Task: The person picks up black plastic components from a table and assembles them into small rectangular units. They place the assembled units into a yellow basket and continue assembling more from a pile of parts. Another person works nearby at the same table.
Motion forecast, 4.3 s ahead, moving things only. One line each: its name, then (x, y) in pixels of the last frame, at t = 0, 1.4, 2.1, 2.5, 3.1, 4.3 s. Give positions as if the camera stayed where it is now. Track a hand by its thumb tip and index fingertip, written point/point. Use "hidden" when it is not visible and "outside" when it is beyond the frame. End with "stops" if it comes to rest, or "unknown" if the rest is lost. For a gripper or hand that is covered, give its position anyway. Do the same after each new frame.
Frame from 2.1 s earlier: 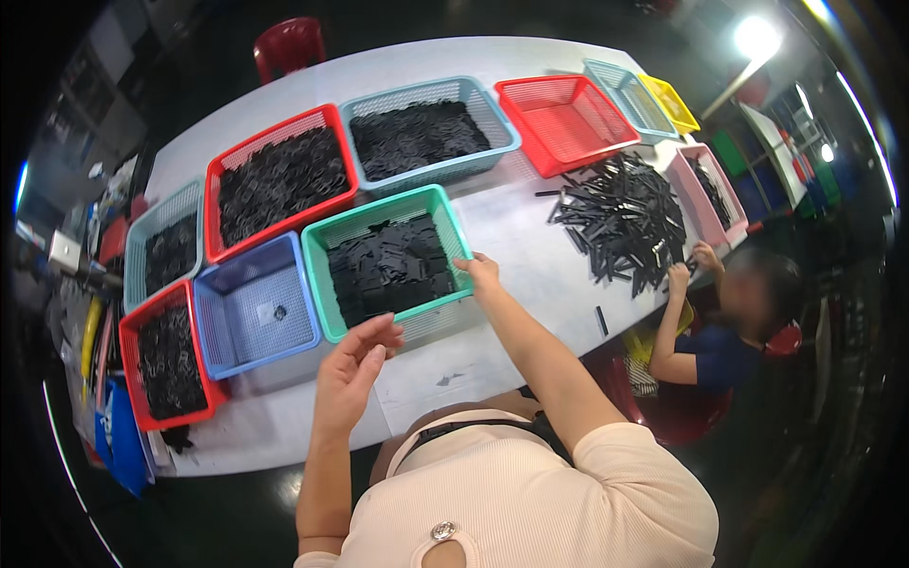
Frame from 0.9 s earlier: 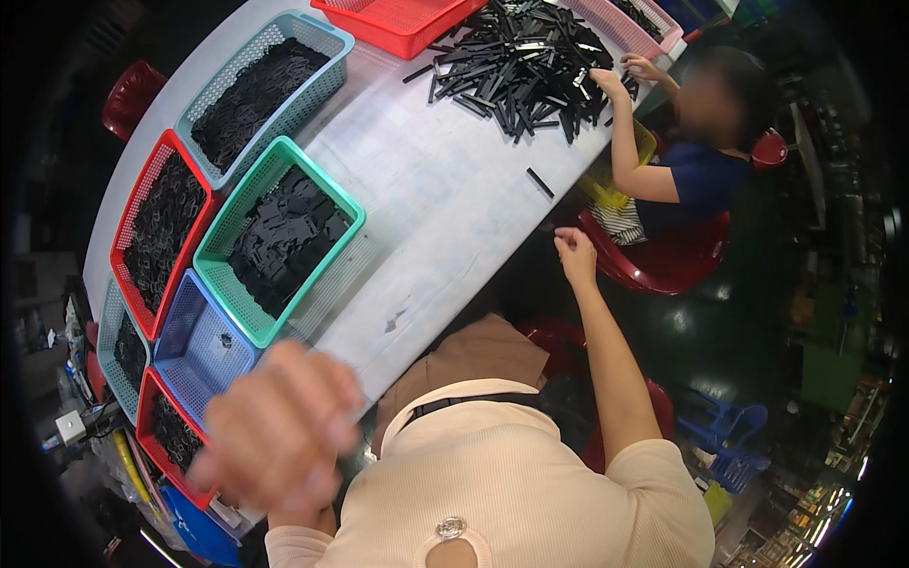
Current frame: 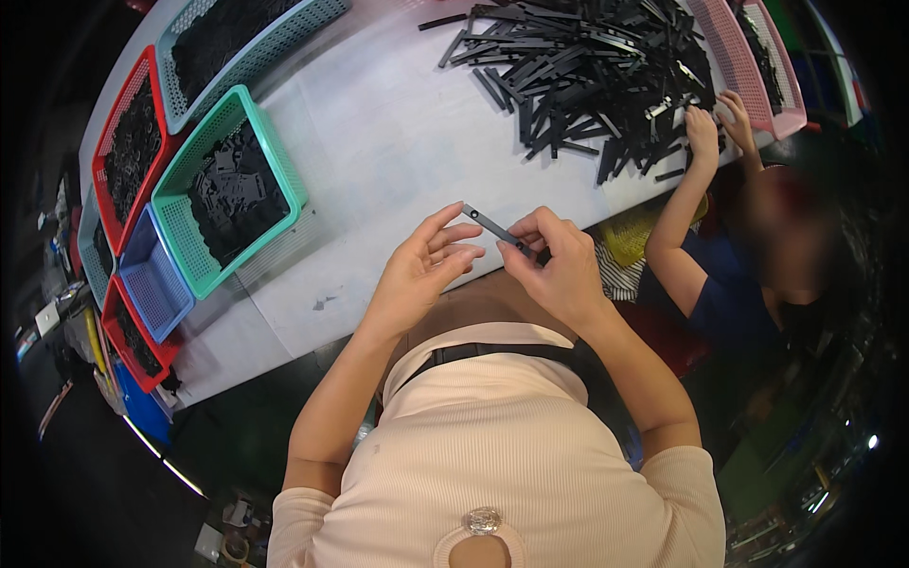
black plastic strip: (500, 233) (449, 231) (448, 228) (457, 219) (455, 226) (421, 208)
left hand: (471, 253)/(461, 207) (433, 213)/(448, 195) (423, 208)/(448, 198) (404, 208)/(450, 199) (444, 218)/(451, 194) (427, 200)/(423, 196)
right hand: (504, 248)/(518, 239) (487, 227)/(473, 224) (486, 251)/(479, 221) (498, 224)/(480, 227) (487, 248)/(477, 236) (530, 258)/(526, 238)

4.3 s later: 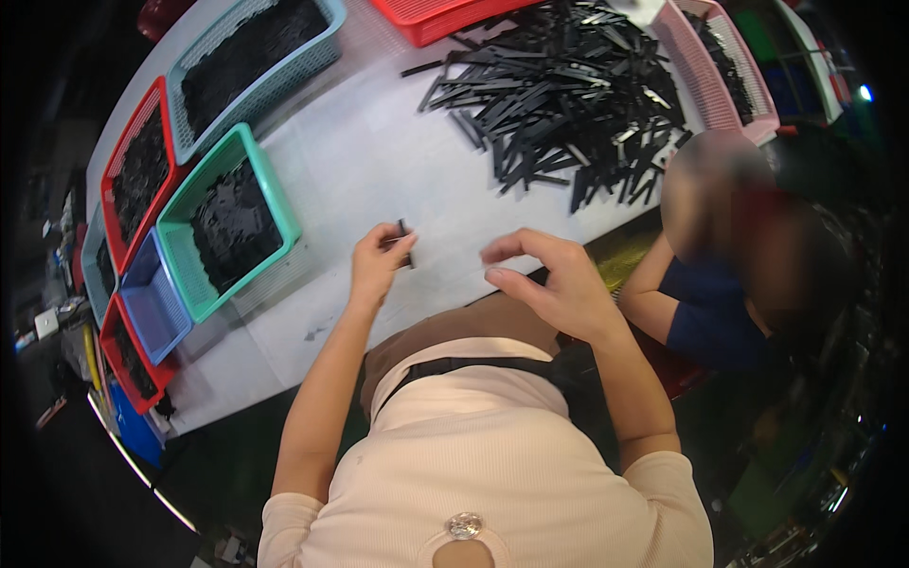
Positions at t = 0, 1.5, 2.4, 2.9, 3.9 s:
left hand: (410, 236)/(407, 233) (386, 248)/(384, 227) (382, 136)/(370, 115) (381, 140)/(362, 123) (382, 141)/(364, 124)

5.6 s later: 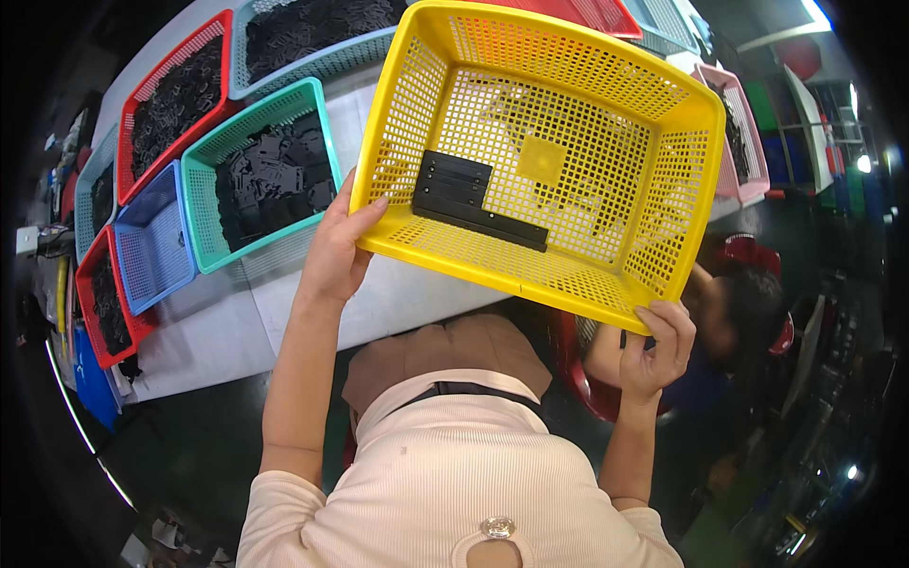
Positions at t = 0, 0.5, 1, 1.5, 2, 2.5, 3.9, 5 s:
yellow plastic basket: (538, 162) (549, 217) (550, 224) (543, 223) (546, 228) (543, 257) (723, 34) (698, 26)
empty red plastic basket: (582, 13) (582, 13) (582, 13) (582, 13) (582, 13) (582, 13) (582, 13) outside
left hand: (383, 198)/(381, 160) (401, 214)/(402, 180) (414, 219)/(414, 182) (427, 233)/(418, 187) (434, 233)/(429, 190) (447, 240)/(449, 219) (426, 194)/(396, 161) (449, 179)/(418, 149)
right hand: (638, 312)/(642, 309) (613, 357)/(623, 356) (611, 357)/(621, 355) (599, 352)/(603, 346) (597, 354)/(601, 347) (586, 373)/(590, 362) (727, 47)/(731, 52) (563, 43)/(551, 32)

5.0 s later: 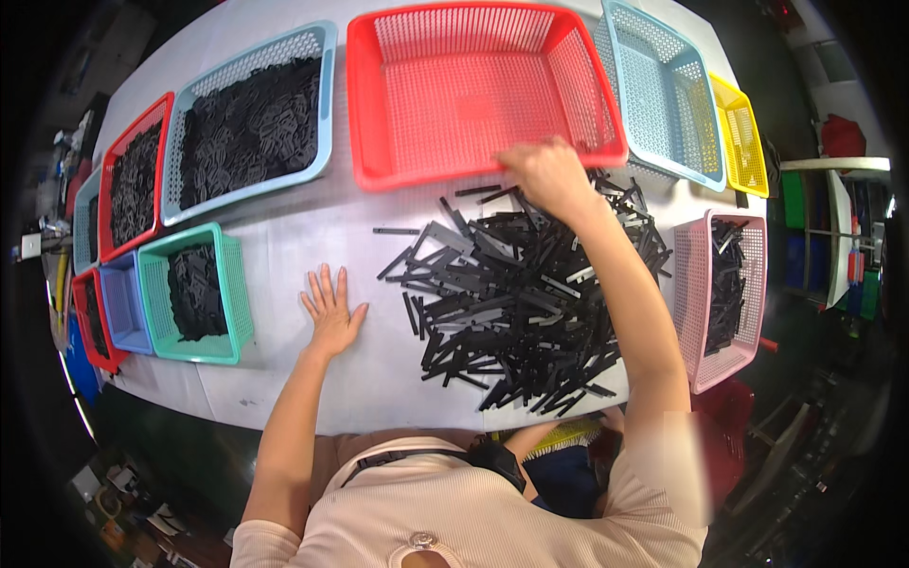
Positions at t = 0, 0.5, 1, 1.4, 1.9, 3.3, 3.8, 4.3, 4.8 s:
empty red plastic basket: (483, 97) (464, 105) (464, 105) (464, 105) (464, 105) (464, 105) hidden hidden hidden
left hand: (363, 309)/(338, 272) (372, 303)/(350, 262) (332, 331)/(325, 302) (324, 361)/(321, 343) (307, 362)/(308, 343) (342, 365)/(346, 345) (352, 366)/(357, 349) (344, 366)/(348, 346) (351, 372)/(357, 352)
right hand: (512, 175)/(501, 156) (481, 237)/(478, 212) (425, 359)/(419, 352) (425, 247)/(423, 234) (416, 246)/(410, 237) (397, 374)/(400, 371) (403, 382)/(402, 372) (452, 351)/(476, 350) (427, 380)/(439, 375)

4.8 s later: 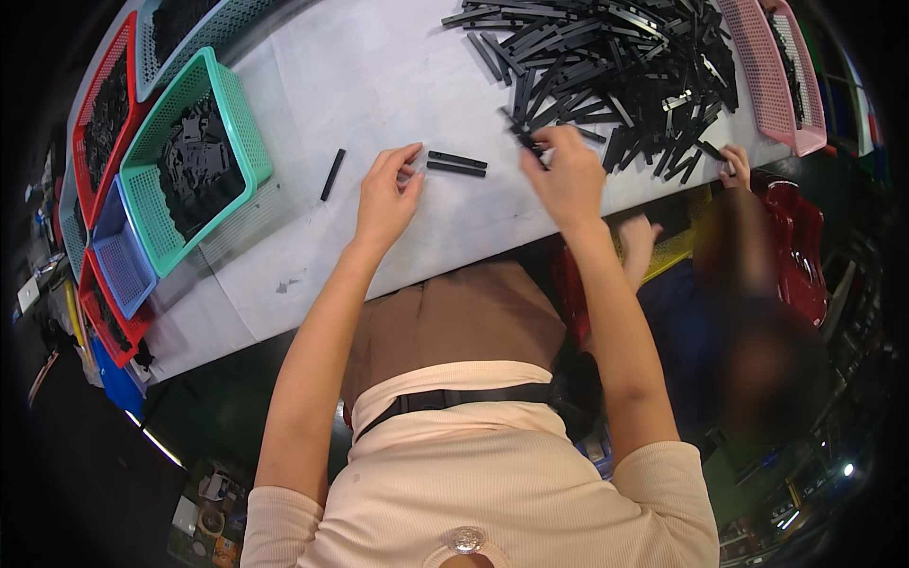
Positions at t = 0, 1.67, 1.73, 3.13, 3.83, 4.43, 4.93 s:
black plastic strip: (524, 138) (466, 154) stops
left hand: (418, 177)/(421, 144) (417, 183)/(418, 159) (419, 186)/(419, 164) (437, 187)/(441, 143) (439, 183)/(438, 148) (431, 173)/(430, 139) (423, 140)/(435, 118)
right hand: (525, 151)/(540, 139) (496, 178)/(509, 173) (495, 183)/(508, 181) (491, 185)/(504, 163) (510, 134)/(529, 123) (475, 140)/(481, 139) (504, 141)/(498, 129)

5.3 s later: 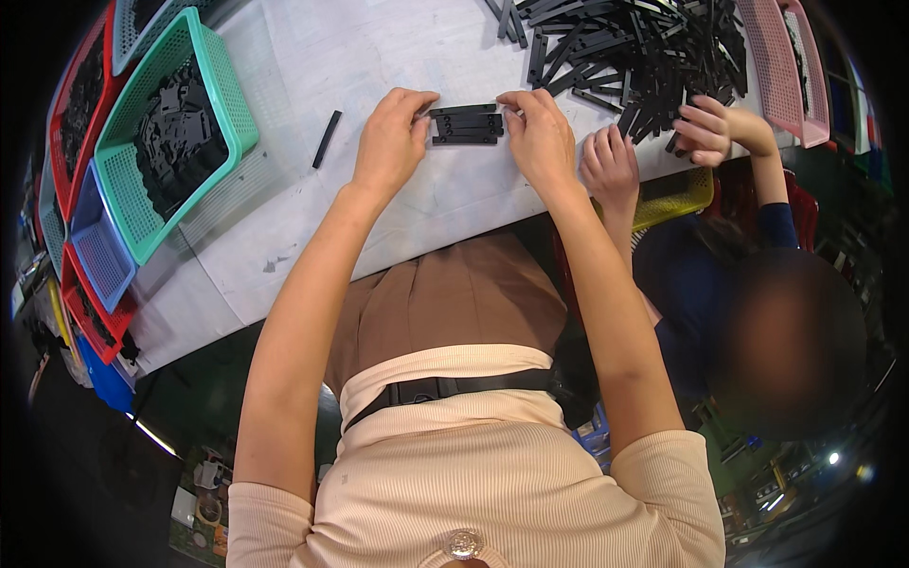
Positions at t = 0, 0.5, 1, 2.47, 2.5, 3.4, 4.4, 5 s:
black plastic strip: (469, 133) (469, 133) (469, 133) (469, 133) (469, 133) (469, 133) (467, 133) (503, 129)
black plastic strip: (467, 121) (467, 121) (467, 121) (467, 121) (467, 121) (467, 121) (467, 121) (500, 117)
black plastic strip: (463, 109) (467, 108) (467, 105) (464, 99) (464, 99) (464, 99) (464, 113) (443, 97)
left hand: (423, 119)/(434, 101) (450, 115)/(453, 101) (451, 108)/(450, 101) (441, 147)/(446, 117) (441, 146)/(445, 117) (444, 145)/(435, 91) (445, 152)/(440, 89) (431, 138)/(443, 95)
right hand: (512, 111)/(503, 106) (493, 105)/(483, 101) (492, 108)/(480, 107) (438, 183)/(461, 122) (436, 184)/(460, 123) (480, 162)/(509, 108) (460, 160)/(483, 109) (475, 163)/(480, 118)

